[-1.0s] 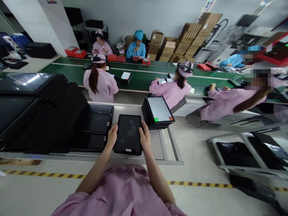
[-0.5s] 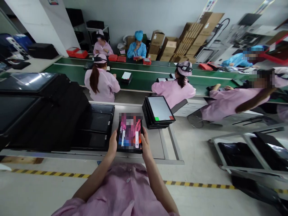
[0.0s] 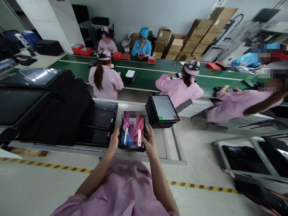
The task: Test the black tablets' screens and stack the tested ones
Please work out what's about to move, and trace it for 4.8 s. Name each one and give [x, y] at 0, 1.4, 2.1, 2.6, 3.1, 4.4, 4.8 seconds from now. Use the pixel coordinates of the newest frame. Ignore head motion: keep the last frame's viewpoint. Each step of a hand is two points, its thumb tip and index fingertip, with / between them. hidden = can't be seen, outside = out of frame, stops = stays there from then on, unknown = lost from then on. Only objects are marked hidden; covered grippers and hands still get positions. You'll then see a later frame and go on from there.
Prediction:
left hand: [119, 128]/[123, 127] [120, 130]/[122, 128] [120, 128]/[123, 127] [121, 132]/[123, 129] [125, 148]/[120, 133] [125, 148]/[120, 133] [122, 141]/[121, 133]
right hand: [142, 135]/[149, 124] [148, 139]/[148, 130] [141, 141]/[148, 131] [137, 144]/[147, 130] [138, 140]/[147, 128] [139, 138]/[148, 127] [131, 139]/[128, 131]

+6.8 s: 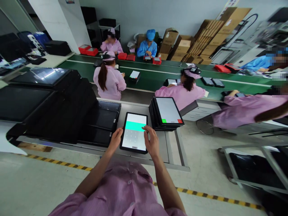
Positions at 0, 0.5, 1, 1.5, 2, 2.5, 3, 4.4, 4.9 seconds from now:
left hand: [122, 129]/[125, 129] [123, 129]/[125, 129] [124, 127]/[125, 126] stops
right hand: [145, 132]/[143, 128] [144, 130]/[142, 127] [138, 135]/[136, 129] [146, 131]/[143, 126] [144, 130]/[142, 127] [147, 129]/[145, 123] [145, 125]/[143, 120] [148, 125]/[150, 119] [145, 125]/[150, 117]

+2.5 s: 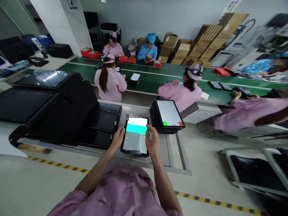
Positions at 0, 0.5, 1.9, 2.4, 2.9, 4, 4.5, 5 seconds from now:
black tablet: [136, 136] [135, 136] [135, 136] [136, 136] [135, 136] [132, 137] [147, 163] [168, 156]
left hand: [124, 128]/[125, 127] [125, 128]/[126, 127] [124, 128]/[126, 127] [124, 128]/[126, 127] [124, 128]/[126, 127] [125, 135]/[126, 136] [136, 154]/[140, 149] [146, 124]/[147, 120]
right hand: [147, 132]/[146, 125] [146, 128]/[144, 123] [149, 128]/[151, 122] [146, 128]/[151, 120] [148, 127]/[150, 121] [144, 140]/[147, 132] [159, 164]/[160, 160] [177, 158]/[179, 157]

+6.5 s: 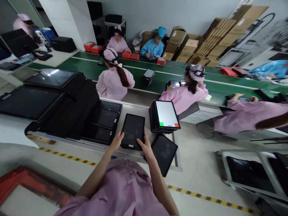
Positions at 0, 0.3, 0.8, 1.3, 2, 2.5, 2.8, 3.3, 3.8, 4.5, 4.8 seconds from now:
left hand: [124, 133]/[124, 129] [127, 148]/[124, 134] [127, 146]/[123, 134] [127, 147]/[123, 134] [123, 131]/[124, 128] [122, 125]/[125, 126] [123, 126]/[125, 126] [123, 128]/[125, 126] [124, 129]/[125, 126] [122, 127]/[124, 126] [119, 130]/[123, 128]
right hand: [138, 138]/[144, 129] [137, 141]/[144, 130] [145, 134]/[145, 129] [135, 145]/[144, 131] [137, 141]/[145, 132] [137, 139]/[144, 132] [136, 136]/[144, 130] [140, 136]/[143, 130] stops

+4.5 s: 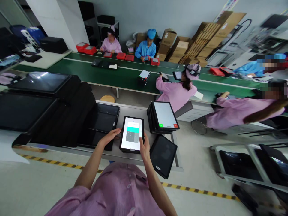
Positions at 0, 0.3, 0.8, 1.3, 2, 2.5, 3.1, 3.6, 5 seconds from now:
left hand: [121, 130]/[123, 130] [118, 134]/[122, 131] [117, 132]/[121, 131] [117, 133]/[121, 131] [125, 131]/[125, 129] [124, 131]/[124, 129] [129, 145]/[123, 134] [130, 153]/[124, 133] [129, 152]/[122, 134]
right hand: [141, 137]/[144, 132] [141, 137]/[143, 132] [141, 137]/[143, 132] [137, 134]/[135, 129] [134, 138]/[132, 132] [140, 134]/[139, 129] [137, 134]/[136, 130] [142, 127]/[145, 121] [144, 125]/[144, 120]

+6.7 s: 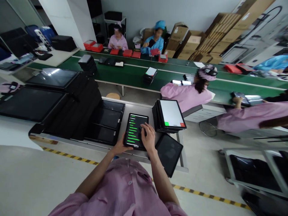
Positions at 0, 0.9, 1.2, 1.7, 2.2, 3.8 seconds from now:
black tablet: [137, 131] [139, 132] [144, 131] [179, 110] [175, 113] [175, 113]
left hand: [132, 149]/[127, 131] [130, 132]/[129, 135] [134, 130]/[132, 131] [147, 123]/[146, 119] [149, 122]/[148, 120] [123, 129]/[128, 129]
right hand: [143, 129]/[141, 125] [151, 132]/[148, 132] [157, 130]/[154, 129] [187, 107]/[187, 108] unknown

